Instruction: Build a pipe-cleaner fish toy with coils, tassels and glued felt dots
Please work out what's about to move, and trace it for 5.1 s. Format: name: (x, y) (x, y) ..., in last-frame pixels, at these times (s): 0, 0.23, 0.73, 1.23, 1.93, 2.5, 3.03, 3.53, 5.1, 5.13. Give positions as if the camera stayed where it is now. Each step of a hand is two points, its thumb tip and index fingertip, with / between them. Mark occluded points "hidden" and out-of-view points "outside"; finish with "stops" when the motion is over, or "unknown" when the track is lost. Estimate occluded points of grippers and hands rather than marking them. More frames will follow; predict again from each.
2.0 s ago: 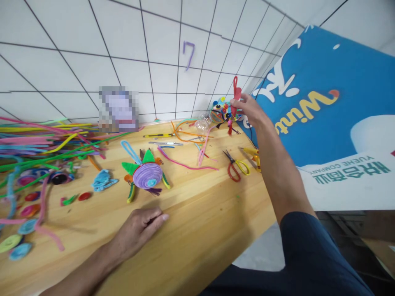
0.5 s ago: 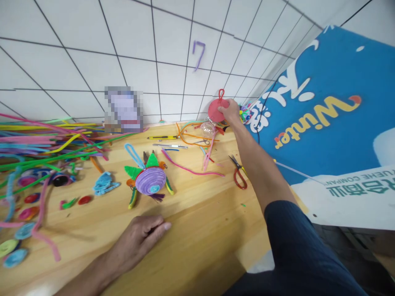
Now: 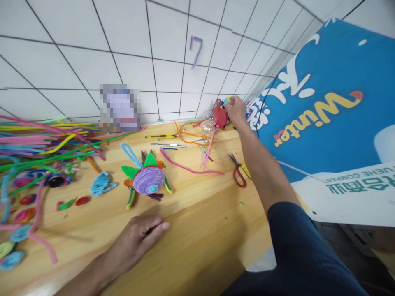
dark purple tassel: hidden hidden hidden hidden (201, 184) (194, 242) (182, 252) (171, 261) outside outside
left hand: (165, 222)/(151, 239) (165, 223)/(150, 239) (165, 223)/(150, 240) (164, 223)/(150, 239) (174, 243)/(173, 216) (163, 278)/(165, 281) (170, 282)/outside (170, 258)/(169, 249) (183, 259)/(176, 258) (183, 258)/(176, 256)
right hand: (227, 104)/(229, 99) (243, 102)/(242, 104) (236, 128)/(242, 124) unknown

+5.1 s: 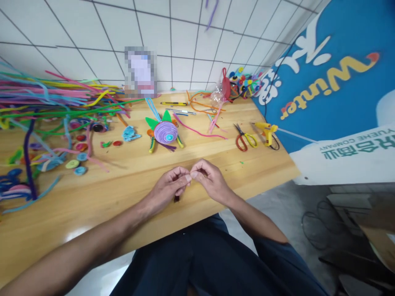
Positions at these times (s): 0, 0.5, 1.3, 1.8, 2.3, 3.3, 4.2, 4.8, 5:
dark purple tassel: (177, 197) (171, 188) (166, 172) (168, 169) stops
yellow hot glue gun: (267, 131) (267, 131) (266, 114) (199, 137) stops
left hand: (193, 176)/(188, 181) (182, 167)/(179, 171) (172, 147)/(168, 155) (171, 145)/(171, 151) (170, 143)/(170, 150) stops
right hand: (191, 172)/(194, 176) (254, 142)/(259, 143) (252, 125)/(253, 122) (197, 144)/(196, 140) stops

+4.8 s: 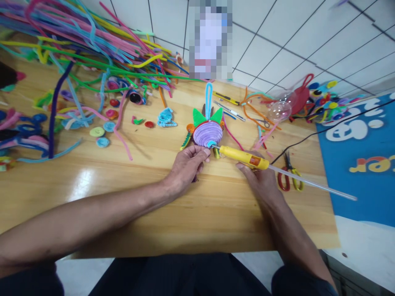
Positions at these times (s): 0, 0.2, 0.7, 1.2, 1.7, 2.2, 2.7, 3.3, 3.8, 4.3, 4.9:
dark purple tassel: (195, 178) (195, 179) (195, 178) (195, 178) (195, 178) (194, 177) (197, 171) stops
yellow hot glue gun: (247, 159) (247, 159) (246, 158) (245, 158) (249, 159) (287, 152) (341, 175) (328, 172) stops
left hand: (212, 150)/(208, 157) (212, 150)/(207, 156) (212, 150)/(208, 156) (212, 150)/(207, 157) (212, 150)/(208, 157) (213, 149)/(207, 156) (209, 144)/(210, 153) (206, 144)/(206, 152) (188, 147)/(190, 150) (206, 216)/(189, 221) (217, 250)/(213, 236)
right hand: (237, 163)/(238, 156) (237, 163)/(238, 156) (236, 162)/(237, 156) (236, 162)/(237, 157) (238, 163)/(240, 156) (266, 158)/(267, 154) (325, 173)/(323, 177) (317, 175)/(323, 176) (299, 192)/(302, 182) (234, 214)/(223, 201) (220, 245)/(207, 236)

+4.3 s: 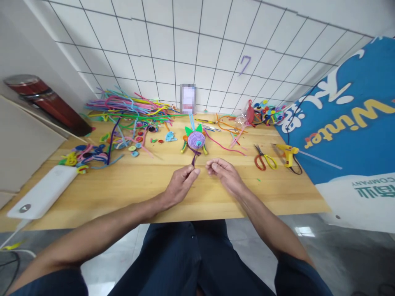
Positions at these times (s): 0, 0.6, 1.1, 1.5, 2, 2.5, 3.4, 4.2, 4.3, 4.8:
purple pipe-cleaner fish toy: (196, 140) (196, 140) (196, 140) (196, 140) (196, 140) (196, 140) (196, 140) (198, 141) (198, 140) (208, 107)
dark purple tassel: (194, 160) (194, 160) (194, 160) (194, 160) (194, 160) (194, 160) (194, 160) (194, 160) (194, 160) (200, 129)
left hand: (199, 171)/(191, 180) (206, 182)/(205, 182) (211, 194)/(209, 193) (217, 201)/(214, 198) (210, 198)/(209, 198) (202, 172)/(201, 173) (197, 170)/(199, 166) (201, 181)/(199, 186) (201, 180)/(199, 186) (201, 179)/(195, 186)
right hand: (212, 164)/(208, 165) (211, 188)/(201, 181) (214, 197)/(204, 186) (220, 204)/(212, 194) (215, 202)/(205, 192) (215, 181)/(203, 169) (205, 163)/(198, 163) (191, 120)/(195, 122) (194, 118)/(197, 122) (211, 76)/(209, 84)

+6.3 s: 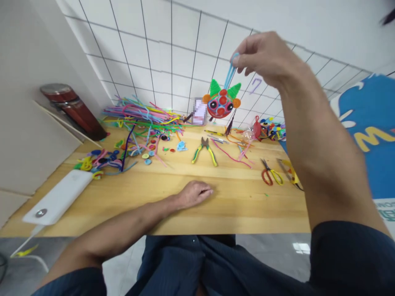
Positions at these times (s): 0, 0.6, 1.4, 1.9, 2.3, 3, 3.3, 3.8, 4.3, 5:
purple pipe-cleaner fish toy: (221, 104) (214, 119) (212, 119) (215, 124) (216, 128) (216, 121) (214, 121) (218, 119) stops
dark purple tassel: (212, 120) (207, 130) (211, 134) (209, 138) (208, 142) (215, 140) (212, 144) (214, 140) (220, 145) (207, 135)
left hand: (212, 191)/(204, 198) (222, 197)/(214, 203) (227, 213)/(219, 213) stops
right hand: (231, 66)/(234, 64) (224, 87)/(225, 88) (223, 93)/(225, 92) (226, 99)/(228, 98) (227, 100)/(227, 100) (227, 90)/(228, 90) (227, 92)/(228, 93) (229, 86)/(230, 85) stops

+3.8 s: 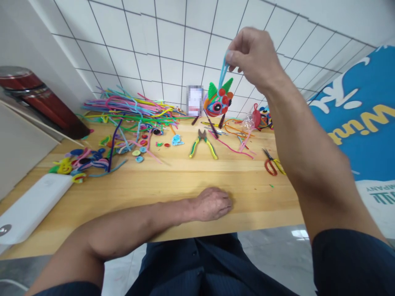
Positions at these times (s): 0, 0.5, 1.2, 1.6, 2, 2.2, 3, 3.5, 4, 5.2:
purple pipe-cleaner fish toy: (218, 102) (216, 104) (218, 105) (217, 110) (217, 119) (213, 123) (213, 126) (205, 138) (181, 123) (189, 133)
dark purple tassel: (214, 129) (221, 135) (206, 124) (201, 124) (195, 135) (195, 135) (195, 135) (195, 135) (195, 135) (206, 141)
left hand: (231, 208)/(223, 209) (230, 209)/(223, 209) (230, 208)/(224, 209) (230, 208)/(224, 209) (230, 208)/(224, 208) (230, 208)/(224, 208) (211, 145)/(199, 128) (210, 143)/(196, 125) (172, 114)/(178, 115) (182, 121)/(187, 124)
right hand: (229, 60)/(231, 56) (230, 61)/(231, 58) (231, 60)/(233, 58) (228, 71)/(229, 69) (226, 83)/(227, 82) (220, 91)/(221, 90) (218, 83)/(218, 83) (197, 98)/(195, 97) (210, 140)/(207, 142) (215, 130)/(217, 128)

